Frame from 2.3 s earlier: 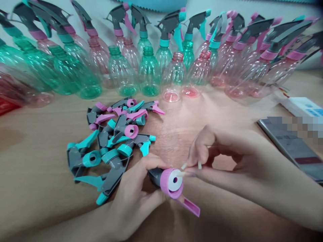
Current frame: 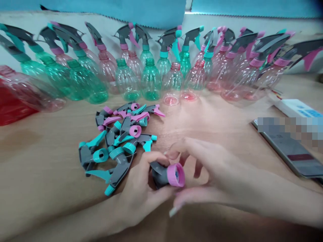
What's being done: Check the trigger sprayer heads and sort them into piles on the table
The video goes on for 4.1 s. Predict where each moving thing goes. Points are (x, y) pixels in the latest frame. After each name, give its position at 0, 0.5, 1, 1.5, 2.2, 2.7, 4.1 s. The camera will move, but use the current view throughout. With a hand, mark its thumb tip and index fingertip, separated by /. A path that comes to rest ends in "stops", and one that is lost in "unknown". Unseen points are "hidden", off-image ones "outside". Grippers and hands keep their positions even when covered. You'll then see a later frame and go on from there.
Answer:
pink and grey trigger sprayer head: (167, 175) (216, 148) (238, 127) stops
pink and grey trigger sprayer head: (130, 126) (130, 126) (126, 129) (133, 130) (180, 173) (177, 176) (175, 173)
left hand: (178, 186)/(168, 161) (154, 153)/(158, 141) (132, 132)/(137, 122) (142, 137)/(144, 127) (186, 184)/(186, 170) (188, 189)/(185, 164) (181, 184)/(181, 165)
right hand: (179, 208)/(176, 169) (223, 141)/(223, 136) (235, 114)/(233, 112) (217, 143)/(210, 131) (192, 168)/(200, 172) (200, 183)/(202, 199) (195, 182)/(197, 193)

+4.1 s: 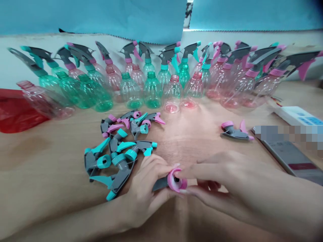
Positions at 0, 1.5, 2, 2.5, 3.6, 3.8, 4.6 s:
pink and grey trigger sprayer head: (173, 181) (178, 185) (173, 177) (171, 174) (173, 177) stops
left hand: (179, 192)/(179, 173) (181, 189)/(184, 186) (180, 183)/(179, 175) (180, 182)/(178, 169) (183, 185)/(182, 175) (183, 187)/(182, 176) (182, 186)/(180, 178)

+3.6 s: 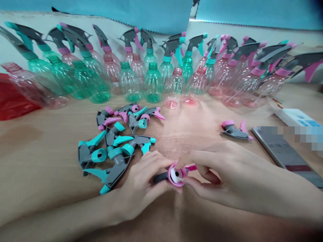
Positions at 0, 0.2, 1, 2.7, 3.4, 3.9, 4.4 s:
pink and grey trigger sprayer head: (172, 175) (172, 176) (171, 175) (172, 176) (188, 196) (261, 159) (248, 152)
left hand: (181, 183)/(180, 172) (182, 185)/(181, 174) (181, 184)/(179, 176) (180, 185)/(184, 162) (189, 194)/(178, 175) (152, 135)/(155, 129) (143, 126)/(144, 117)
right hand: (193, 177)/(203, 184) (191, 178)/(201, 187) (186, 181)/(187, 189) (189, 176)/(186, 185) (191, 201)/(195, 197) (261, 159)/(253, 162) (249, 152)/(240, 153)

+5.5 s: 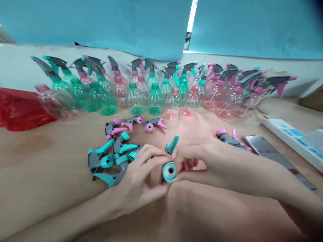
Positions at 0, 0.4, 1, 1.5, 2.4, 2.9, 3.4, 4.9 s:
teal and grey trigger sprayer head: (169, 167) (166, 173) (167, 171) (165, 168) (163, 164) (163, 164) (161, 162) (160, 165)
left hand: (168, 176)/(175, 164) (170, 183)/(174, 169) (167, 180)/(172, 177) (166, 176)/(174, 174) (167, 172)/(173, 158) (162, 168)/(171, 156) (160, 167)/(168, 153) (168, 174)/(167, 158)
right hand: (181, 177)/(182, 178) (182, 175)/(175, 181) (183, 185)/(181, 178) (183, 180)/(181, 175) (167, 173)/(181, 168) (165, 166)/(181, 166) (165, 163)/(178, 169) (170, 170)/(165, 180)

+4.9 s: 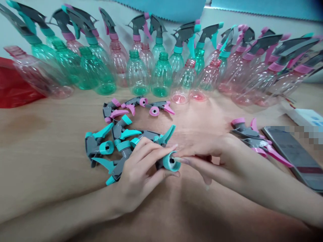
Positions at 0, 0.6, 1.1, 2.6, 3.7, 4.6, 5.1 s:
teal and grey trigger sprayer head: (169, 159) (169, 161) (169, 161) (175, 173) (172, 165) (173, 164) (174, 167)
left hand: (176, 168)/(176, 149) (178, 169)/(177, 155) (176, 167)/(177, 160) (185, 185)/(187, 169) (183, 182)/(181, 157) (179, 174)/(182, 153) (183, 179)/(185, 158)
right hand: (181, 165)/(174, 176) (181, 163)/(193, 179) (181, 163)/(189, 173) (204, 179)/(203, 184) (191, 168)/(183, 173) (182, 168)/(185, 173) (187, 172)/(191, 179)

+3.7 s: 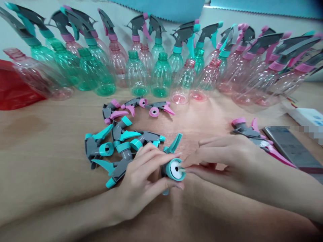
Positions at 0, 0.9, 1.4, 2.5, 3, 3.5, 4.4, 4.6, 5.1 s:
teal and grey trigger sprayer head: (172, 167) (174, 167) (174, 170) (218, 191) (312, 226) (284, 172) (267, 181) stops
teal and grey trigger sprayer head: (149, 138) (149, 138) (149, 138) (149, 138) (149, 138) (149, 138) (149, 138) (145, 139) (148, 155)
left hand: (183, 185)/(181, 158) (179, 176)/(182, 155) (184, 182)/(185, 160) (203, 185)/(205, 162) (247, 201)/(254, 180) (267, 178)/(269, 169) (124, 148)/(133, 139) (126, 165)/(131, 151) (131, 172)/(131, 144)
right hand: (191, 170)/(183, 175) (182, 171)/(185, 175) (187, 174)/(191, 181) (231, 196)/(228, 198) (281, 227)/(260, 224) outside (162, 176)/(164, 154) (147, 168)/(148, 146) (170, 156)/(158, 158)

